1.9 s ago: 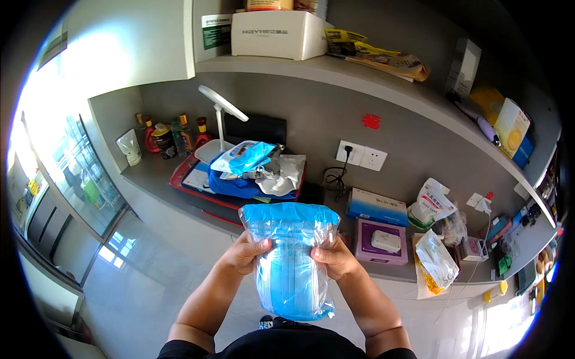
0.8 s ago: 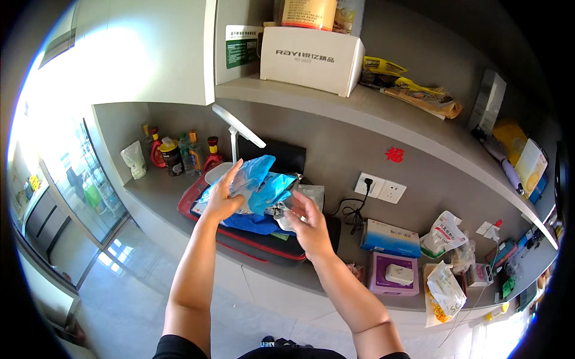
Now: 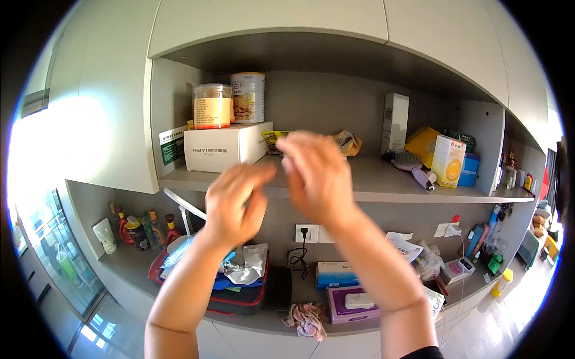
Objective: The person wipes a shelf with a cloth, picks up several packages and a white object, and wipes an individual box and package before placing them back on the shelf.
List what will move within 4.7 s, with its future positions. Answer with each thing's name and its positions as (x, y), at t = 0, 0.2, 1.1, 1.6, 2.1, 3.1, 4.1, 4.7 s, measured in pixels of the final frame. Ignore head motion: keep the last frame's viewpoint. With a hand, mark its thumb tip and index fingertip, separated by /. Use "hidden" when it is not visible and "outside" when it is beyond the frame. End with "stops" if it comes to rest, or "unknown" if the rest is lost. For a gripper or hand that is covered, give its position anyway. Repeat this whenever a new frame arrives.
bunch of yellow and blue packets: (274, 140) (274, 140) (313, 127) (300, 134) (299, 134) (237, 167) (222, 329) (114, 283)
brown kraft paper pouch: (346, 144) (346, 144) (346, 144) (346, 144) (346, 144) (331, 160) (285, 289) (147, 259)
white printed sachet: hidden hidden (308, 170) hidden hidden (309, 208) (278, 346) (136, 298)
left hand: (255, 186)/(271, 171) (280, 137)/(285, 123) (301, 95)/(300, 83) (282, 130)/(284, 130) (306, 118)/(307, 119) (218, 160)/(220, 148) (210, 328)/(214, 318) (107, 280)/(107, 274)
right hand: (293, 167)/(284, 143) (321, 150)/(313, 118) (333, 99)/(335, 97) (318, 125)/(320, 123) (306, 121)/(311, 126) (341, 206)/(333, 198) (296, 336)/(293, 336) (150, 301)/(145, 297)

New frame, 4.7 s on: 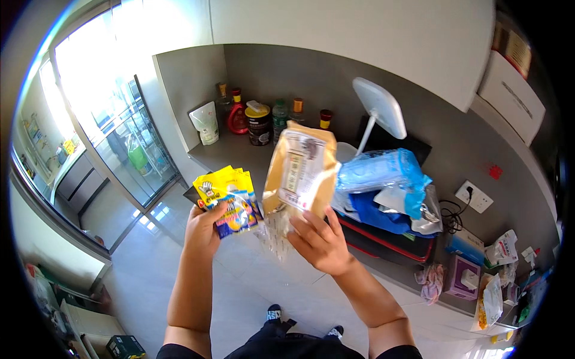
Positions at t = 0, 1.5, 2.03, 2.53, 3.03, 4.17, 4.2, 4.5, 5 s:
bunch of yellow and blue packets: (228, 200) (238, 195) (229, 226) (269, 267) (254, 286) (239, 302) (239, 302) (238, 307) (238, 307)
brown kraft paper pouch: (301, 172) (281, 187) (285, 246) stops
white printed sachet: (277, 233) (263, 224) (278, 229) (316, 255) (273, 251) (252, 296) (253, 297) (251, 300) (249, 300)
small brown patch: hidden hidden hidden hidden hidden (288, 291) (288, 291) (291, 300) (271, 302)
left hand: (225, 202)/(222, 190) (236, 197)/(235, 191) (222, 228)/(231, 215) (257, 264)/(278, 249) (246, 285)/(255, 274) (236, 297)/(244, 296) (236, 300)/(242, 300) (234, 304)/(243, 304) (234, 305)/(243, 303)
right hand: (301, 239)/(295, 236) (278, 224)/(276, 218) (299, 224)/(294, 225) (316, 230)/(316, 239) (302, 248)/(278, 250) (287, 295)/(289, 295) (289, 300)/(292, 300) (293, 301)/(296, 300) (271, 304)/(274, 302)

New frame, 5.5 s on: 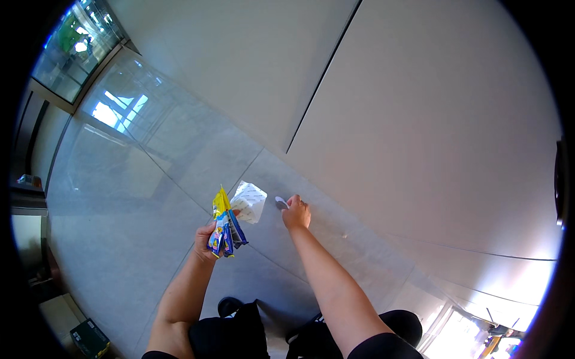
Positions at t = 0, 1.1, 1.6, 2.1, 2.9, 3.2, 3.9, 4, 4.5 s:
white printed sachet: (249, 202) (252, 332) hidden hidden hidden hidden hidden hidden hidden
right hand: (286, 210)/(289, 202) (493, 346)/(459, 342) unknown

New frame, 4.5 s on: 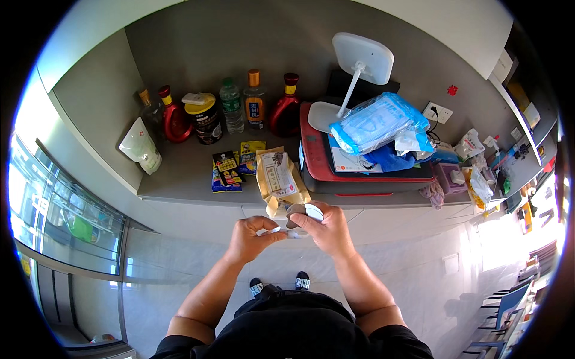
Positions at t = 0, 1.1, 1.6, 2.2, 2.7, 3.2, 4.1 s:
white printed sachet: (277, 232) (282, 229) (281, 232) (284, 233) (283, 237) (286, 245) (284, 242)
small brown patch: (295, 215) (302, 213) (298, 216) (282, 218) (272, 214) (282, 218) (279, 221)
small white patch: (314, 212) (320, 212) (317, 216) (301, 214) (301, 209) (288, 208) (291, 218)
left hand: (283, 235)/(276, 232) (278, 229)/(273, 227) (276, 225)/(271, 226) (280, 232)/(281, 231) (269, 230)/(273, 228) (275, 234)/(277, 233) (275, 236)/(276, 237)
right hand: (293, 217)/(292, 211) (300, 216)/(302, 210) (295, 220)/(297, 214) (283, 225)/(286, 220) (307, 196)/(284, 202) (283, 205)/(278, 193) (283, 225)/(286, 214)

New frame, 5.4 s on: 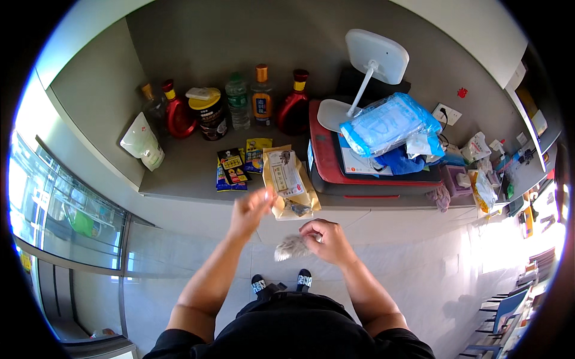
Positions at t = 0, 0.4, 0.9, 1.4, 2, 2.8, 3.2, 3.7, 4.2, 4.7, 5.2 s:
brown kraft paper pouch: (288, 181) (284, 184) (269, 208) (283, 219) (289, 209) (288, 211) (288, 208) (267, 222) (260, 217) (257, 220) (261, 223)
white printed sachet: (293, 247) (323, 251) (307, 252) (340, 247) (343, 237) (329, 233) (325, 234) (295, 271) hidden hidden hidden
left hand: (271, 196)/(273, 190) (272, 194)/(271, 198) (273, 226)/(278, 230) (260, 258)/(265, 255) (272, 213)/(266, 208) (254, 207)/(263, 213) (254, 209)/(263, 211) (227, 202)/(267, 192) (237, 190)/(261, 185) (237, 190)/(256, 187) (230, 184)/(258, 177)
right hand: (307, 236)/(305, 232) (317, 221)/(320, 225) (289, 216)/(288, 212) (306, 223)/(305, 209) (319, 197)/(315, 188) (300, 191)/(307, 188) (299, 190)/(303, 193) (276, 222)/(278, 219) (271, 243)/(273, 240) (269, 245)/(267, 234) (273, 242)/(271, 232)

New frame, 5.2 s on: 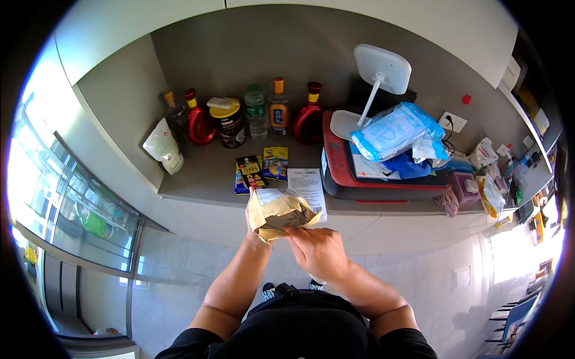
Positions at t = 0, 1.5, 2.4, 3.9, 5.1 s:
brown kraft paper pouch: (281, 215) (286, 198) (269, 207) (265, 175) (234, 169)
white printed sachet: hidden (302, 226) (273, 234) (257, 188) (326, 224)
left hand: (250, 188)/(276, 181) (269, 214)/(290, 207) (260, 229)/(258, 222) (243, 179)/(241, 183) (296, 213)/(302, 204)
right hand: (289, 239)/(288, 229) (312, 216)/(312, 208) (280, 217)/(280, 217) (274, 186)/(283, 167) (343, 226)/(344, 226)

